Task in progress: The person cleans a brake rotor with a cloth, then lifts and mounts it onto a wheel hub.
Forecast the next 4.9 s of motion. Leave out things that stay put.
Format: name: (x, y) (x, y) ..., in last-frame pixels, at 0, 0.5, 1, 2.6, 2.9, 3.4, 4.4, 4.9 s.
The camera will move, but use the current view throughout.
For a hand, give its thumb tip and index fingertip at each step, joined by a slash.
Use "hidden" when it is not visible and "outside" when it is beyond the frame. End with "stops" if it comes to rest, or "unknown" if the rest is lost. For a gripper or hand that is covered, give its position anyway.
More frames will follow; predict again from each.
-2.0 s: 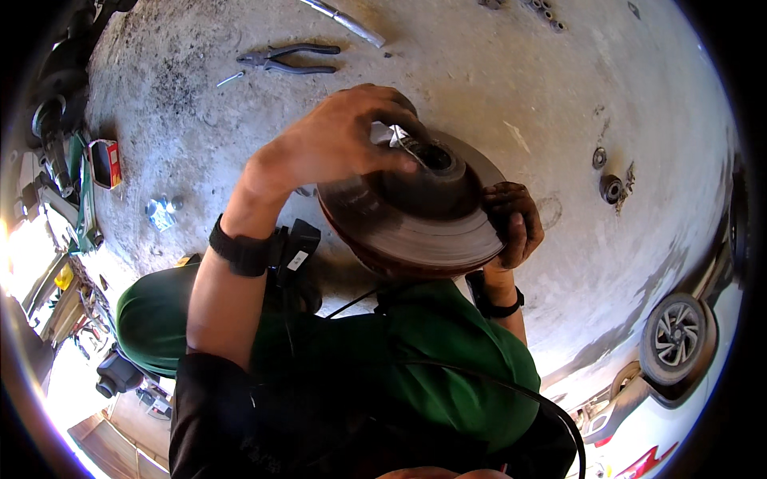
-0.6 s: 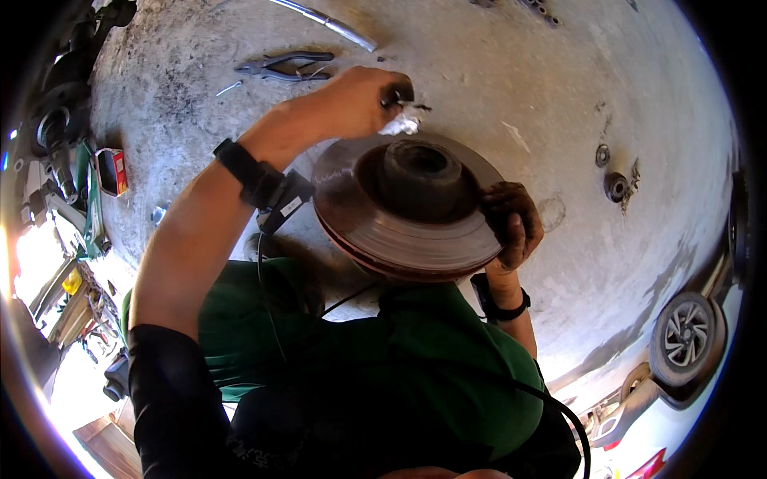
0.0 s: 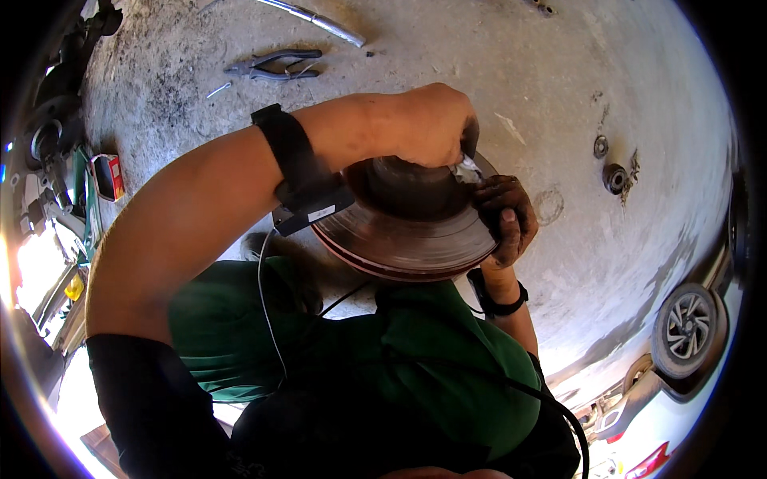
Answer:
rusty brake rotor with hub: (410, 213) (403, 211) (400, 200) (404, 203) (402, 199) (402, 187) (371, 158) (218, 221)
crumpled white cloth: (467, 169) (418, 191) (329, 99) (258, 120) stops
left hand: (453, 155)/(461, 143) (409, 177)/(419, 163) (320, 91)/(323, 81) unknown
right hand: (509, 210)/(489, 202) (510, 210)/(488, 203) (511, 209)/(489, 202) (525, 217)/(502, 176) (449, 247)/(456, 206) (440, 251)/(443, 211) (431, 210)/(429, 156) (249, 232)/(204, 200)

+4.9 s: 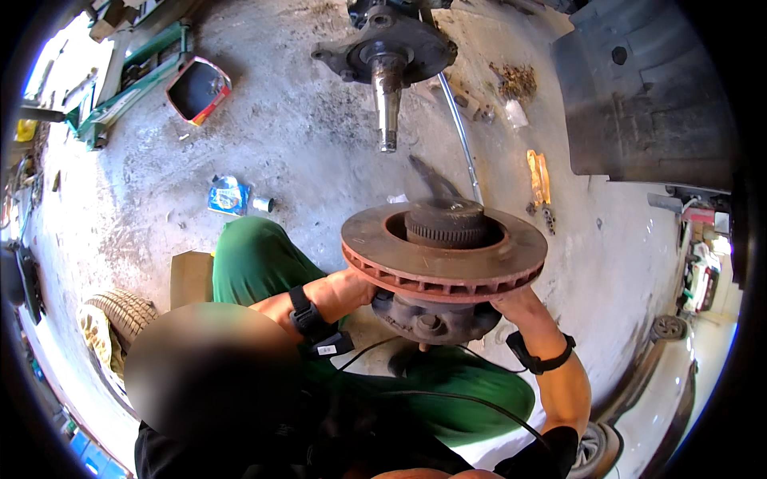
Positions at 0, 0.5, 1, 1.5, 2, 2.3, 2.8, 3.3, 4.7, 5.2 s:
rusty brake rotor with hub: (442, 263) (415, 248) (413, 223) (394, 181) (386, 136) (389, 141) (388, 142) (385, 152) stops
right hand: (469, 280)/(467, 253) (448, 258)/(444, 228) (442, 221)/(443, 194) (429, 172)/(414, 147) (422, 115)/(406, 110) (416, 108)/(407, 99) (413, 127)/(409, 112) (410, 130)/(407, 113) (475, 148)/(458, 145) (446, 170)/(450, 158)

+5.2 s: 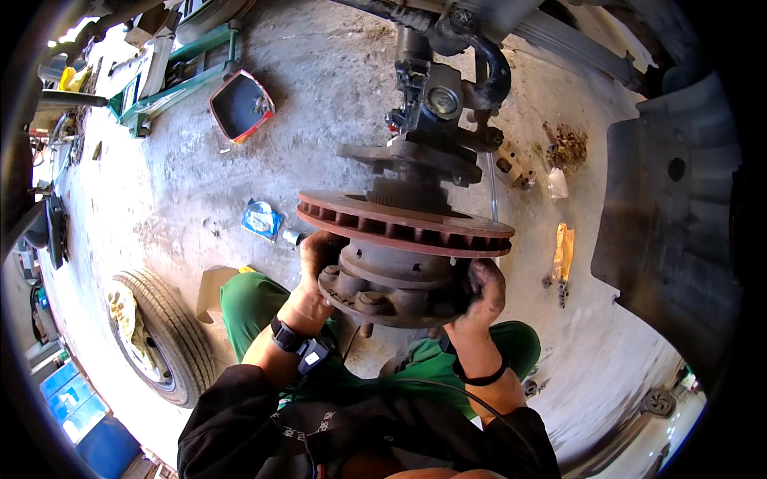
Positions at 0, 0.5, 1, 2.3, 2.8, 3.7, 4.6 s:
left hand: (331, 229)/(354, 222) (334, 231)/(355, 225) (339, 232)/(355, 229) (305, 244)/(344, 231) (313, 256)/(340, 244) (303, 250)/(342, 238) (298, 228)/(333, 215)
right hand: (455, 269)/(465, 255) (467, 272)/(469, 251) (471, 263)/(473, 249) (442, 285)/(468, 262) (452, 290)/(469, 276) (456, 288)/(471, 272) (444, 275)/(472, 254)

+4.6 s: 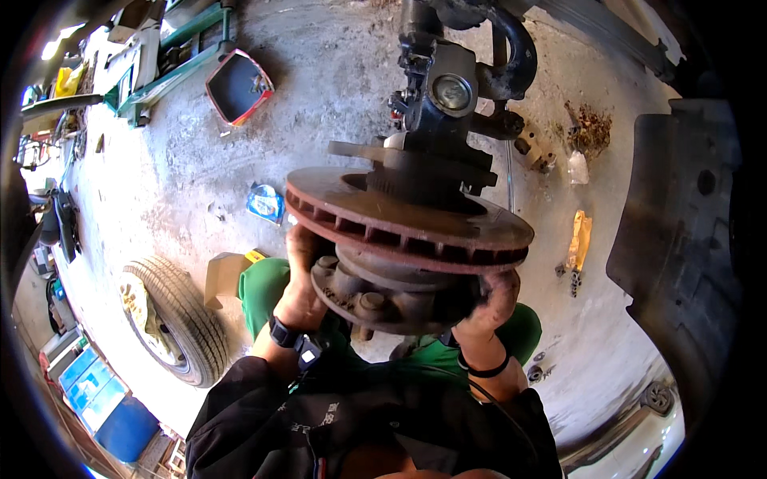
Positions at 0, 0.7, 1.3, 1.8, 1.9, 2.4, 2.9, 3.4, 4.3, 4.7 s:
rusty brake rotor with hub: (405, 248) (406, 237) (408, 239) (406, 227) (406, 225) (405, 244) (403, 243) (404, 237) (402, 230) (405, 242)
left hand: (295, 227)/(334, 208) (318, 211)/(350, 207) (328, 221)/(357, 207) (321, 206)/(338, 210) (321, 208)/(335, 213) (309, 215)/(335, 206) (294, 228)/(309, 210) (293, 221)/(317, 207) (291, 209)/(299, 219) (288, 186)/(294, 206)
right hand: (452, 278)/(483, 257) (460, 265)/(481, 242) (453, 286)/(491, 263) (505, 245)/(486, 235) (490, 248)/(487, 237) (512, 303)/(495, 268) (483, 293)/(503, 262) (504, 309)/(492, 255) (501, 243)/(487, 234) (507, 227)/(490, 225)

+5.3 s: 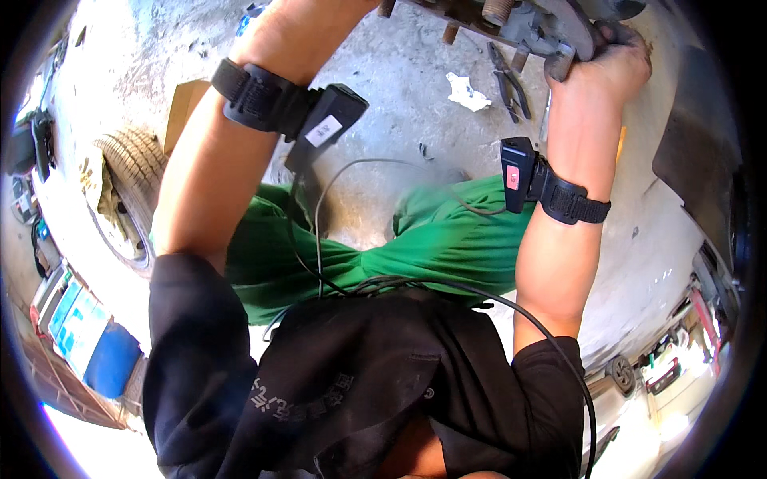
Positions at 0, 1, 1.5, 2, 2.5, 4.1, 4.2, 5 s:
rusty brake rotor with hub: (509, 19) outside outside outside outside outside outside outside
greasy roller bearing: (542, 290) (542, 290) (542, 290) (542, 290) (541, 290) (535, 161) stops
round black grease cap: (541, 290) (541, 290) (541, 290) (541, 290) (539, 290) (532, 159) stops
right hand: (616, 15)/(604, 12) (630, 18)/(605, 10) (663, 157)/(646, 150) (529, 300)/(523, 304) (527, 282)/(537, 295) (510, 164)/(525, 160) (510, 164)/(524, 160) (515, 158)/(540, 159)

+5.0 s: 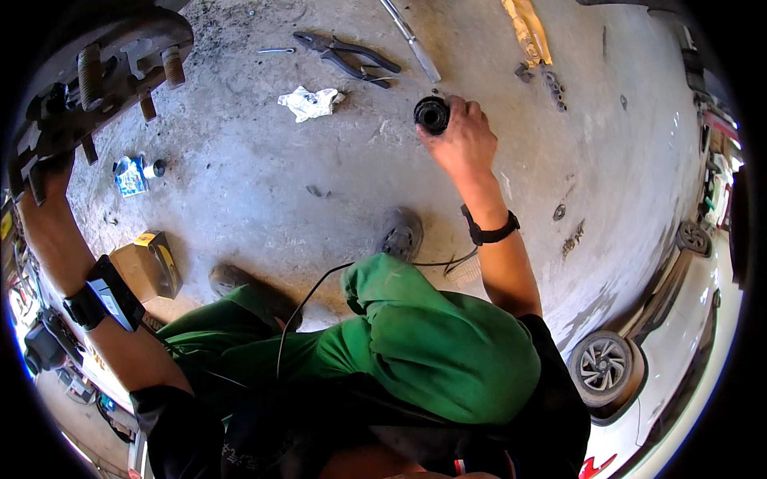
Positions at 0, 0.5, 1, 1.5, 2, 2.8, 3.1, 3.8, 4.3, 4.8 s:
rusty brake rotor with hub: (93, 79) (99, 77) (100, 74) (106, 72) (143, 35) (120, 18) (100, 31) (162, 7) outside (131, 9)
greasy roller bearing: (431, 115) (427, 118) (427, 122) (429, 123) (375, 117) (91, 158) (110, 90) (93, 85) hidden hidden
right hand: (425, 126)/(454, 105) (422, 129)/(446, 102) (424, 133)/(442, 106) (432, 135)/(443, 115) (389, 119)/(403, 93) (119, 149)/(99, 130) (116, 92)/(134, 53) (71, 78)/(105, 25) unknown

